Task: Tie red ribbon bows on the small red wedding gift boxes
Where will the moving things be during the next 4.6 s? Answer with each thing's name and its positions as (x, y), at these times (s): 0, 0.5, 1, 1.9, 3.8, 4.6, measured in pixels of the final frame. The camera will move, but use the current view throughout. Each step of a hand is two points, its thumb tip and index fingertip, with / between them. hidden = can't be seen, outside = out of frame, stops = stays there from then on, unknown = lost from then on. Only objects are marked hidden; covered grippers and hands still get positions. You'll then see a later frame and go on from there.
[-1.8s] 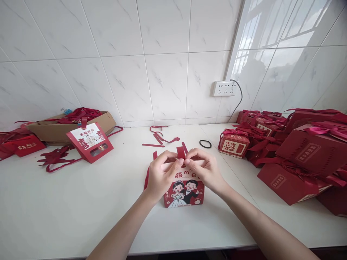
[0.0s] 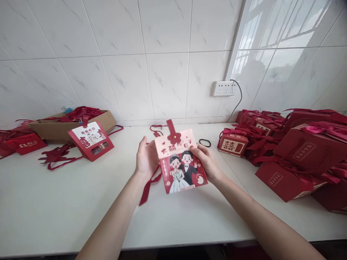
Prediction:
red gift box with cartoon wedding couple and loop handle: (181, 162) (190, 163) (190, 156) (185, 151) (184, 160) (192, 172)
left hand: (150, 135)/(163, 140) (173, 145)/(182, 156) (176, 148)/(181, 146) (183, 154)/(175, 139) (164, 144)/(167, 143) (193, 175)/(195, 153)

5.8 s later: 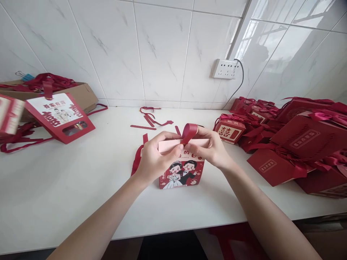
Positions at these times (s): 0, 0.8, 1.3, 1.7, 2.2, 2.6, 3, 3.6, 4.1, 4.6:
red gift box with cartoon wedding couple and loop handle: (183, 165) (186, 168) (186, 169) (186, 170) (185, 170) (185, 164) (205, 134) (210, 127) stops
small red gift box with satin ribbon bow: hidden (92, 145) (92, 145) (92, 145) (92, 145) (92, 145) (108, 143) (153, 146) (180, 142) (172, 136)
left hand: (182, 145)/(179, 141) (187, 150)/(181, 148) (187, 152)/(181, 150) (186, 150)/(181, 150) (186, 150)/(180, 151) (160, 137)/(151, 122) (90, 122)/(60, 124) (145, 163)/(134, 121) (167, 150)/(172, 122) (166, 149)/(165, 117)
right hand: (185, 146)/(186, 144) (186, 148)/(185, 146) (185, 154)/(184, 145) (184, 153)/(183, 144) (185, 154)/(184, 144) (184, 147)/(188, 144) (212, 119)/(213, 123) (203, 129)/(209, 114) (202, 121)/(193, 131) (193, 138)/(196, 142)

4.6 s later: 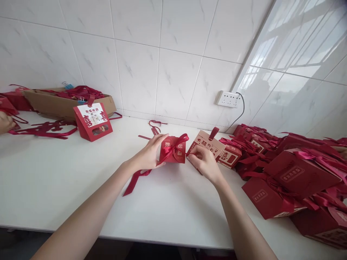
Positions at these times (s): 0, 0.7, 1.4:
left hand: (166, 162)/(169, 134) (171, 153)/(168, 131) (164, 153)/(168, 137)
right hand: (191, 155)/(193, 159) (182, 167)/(181, 171) (185, 149)/(187, 150)

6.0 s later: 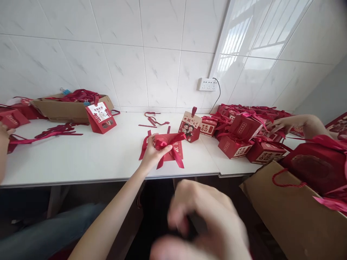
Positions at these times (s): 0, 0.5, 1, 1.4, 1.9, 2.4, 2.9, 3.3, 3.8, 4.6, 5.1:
small red gift box with satin ribbon bow: (170, 147) (174, 151) (174, 152) (174, 152) (174, 151) (173, 149) (174, 149) (173, 153) (173, 156) stops
left hand: (171, 148)/(159, 137) (176, 149)/(164, 139) (176, 148)/(164, 139) (176, 149)/(165, 139) (177, 152)/(165, 139) (165, 146)/(160, 150) (163, 145)/(161, 151) (163, 147)/(158, 158) (161, 155)/(159, 163) stops
right hand: (157, 200)/(162, 200) (168, 164)/(165, 176) (163, 172)/(167, 182) (161, 181)/(164, 189) (180, 138)/(183, 144) (185, 144)/(185, 151) (186, 148)/(185, 154) (187, 152)/(187, 159) (184, 152)/(187, 160) (187, 153)/(185, 160) (185, 151)/(184, 159)

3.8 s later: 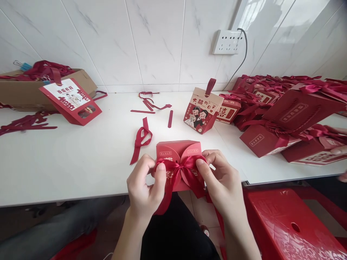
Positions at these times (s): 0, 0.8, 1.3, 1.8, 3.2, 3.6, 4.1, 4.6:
left hand: (160, 164)/(157, 179) (160, 162)/(155, 179) (159, 163)/(154, 181) (156, 158)/(152, 179) (158, 157)/(154, 169) (176, 162)/(160, 138) (174, 159)/(160, 141) (178, 159)/(160, 140)
right hand: (199, 159)/(203, 171) (205, 162)/(201, 172) (201, 156)/(199, 170) (205, 154)/(202, 171) (179, 182)/(179, 190) (180, 183)/(177, 188) (184, 215)/(179, 218) (198, 193)/(198, 205)

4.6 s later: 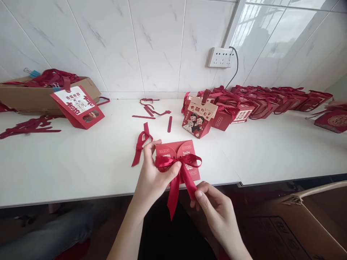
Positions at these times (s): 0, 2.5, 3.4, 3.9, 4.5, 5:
small red gift box with satin ribbon bow: (177, 162) (180, 160) (178, 167) (177, 182) (179, 191) (181, 193)
right hand: (196, 191)/(196, 203) (183, 168)/(195, 144) (180, 171)/(188, 154) (180, 190)/(195, 164) (203, 180)/(203, 190) (203, 190)/(205, 166)

